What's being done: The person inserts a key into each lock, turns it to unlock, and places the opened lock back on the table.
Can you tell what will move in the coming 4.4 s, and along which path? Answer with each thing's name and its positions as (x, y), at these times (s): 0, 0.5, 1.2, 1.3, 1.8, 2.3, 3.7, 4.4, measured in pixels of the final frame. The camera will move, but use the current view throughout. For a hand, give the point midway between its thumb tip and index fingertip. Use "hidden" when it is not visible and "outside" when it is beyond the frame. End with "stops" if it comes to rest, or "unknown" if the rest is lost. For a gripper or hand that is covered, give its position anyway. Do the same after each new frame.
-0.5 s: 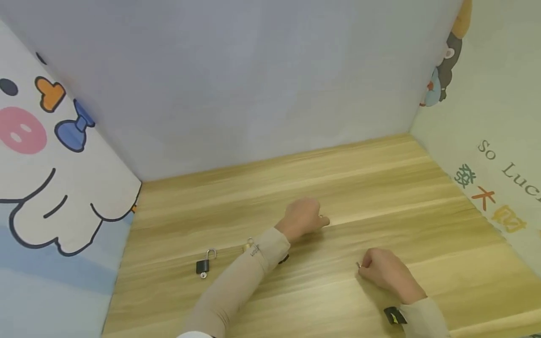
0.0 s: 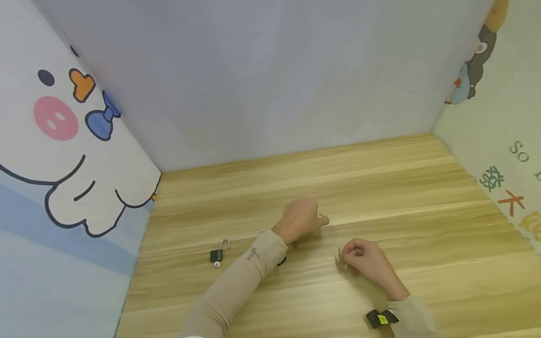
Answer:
small silver key: (340, 252) (325, 237) (323, 230) (322, 230) (319, 229) hidden hidden hidden
small brass padlock: (321, 217) (321, 218) (321, 221) (320, 221) (317, 218) (315, 218) (315, 228) (315, 229)
left hand: (312, 218) (311, 218) (310, 219) (310, 220) (309, 219) (307, 221) (303, 226) (306, 228)
right hand: (335, 250) (320, 234) (317, 229) (317, 228) (313, 226) (308, 227) (317, 220) (316, 225)

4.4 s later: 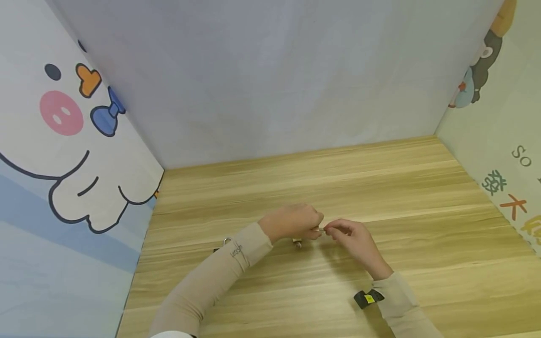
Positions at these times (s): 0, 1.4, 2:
left hand: (310, 228) (318, 226) (325, 223)
right hand: (320, 225) (334, 226) (343, 226)

